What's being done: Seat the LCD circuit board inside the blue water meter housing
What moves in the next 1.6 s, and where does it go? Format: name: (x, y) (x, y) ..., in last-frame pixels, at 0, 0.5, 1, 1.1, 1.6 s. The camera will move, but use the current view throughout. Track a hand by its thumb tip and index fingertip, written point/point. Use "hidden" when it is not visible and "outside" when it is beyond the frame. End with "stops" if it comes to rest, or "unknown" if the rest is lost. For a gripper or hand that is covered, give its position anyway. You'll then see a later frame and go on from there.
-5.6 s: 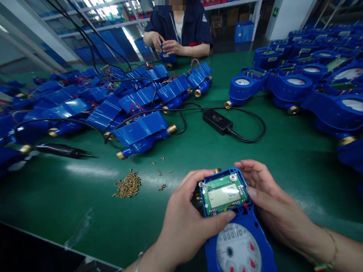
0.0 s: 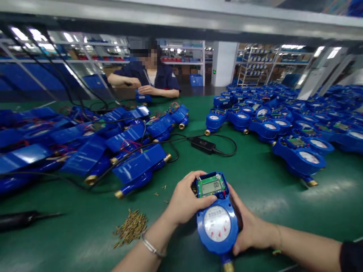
blue water meter with LCD circuit board: (216, 212) (202, 228) (204, 222) stops
left hand: (216, 199)/(208, 178) (203, 213)/(195, 188) (206, 212)/(197, 187) stops
right hand: (242, 269)/(225, 185) (219, 210)/(217, 188) (220, 202)/(220, 200) stops

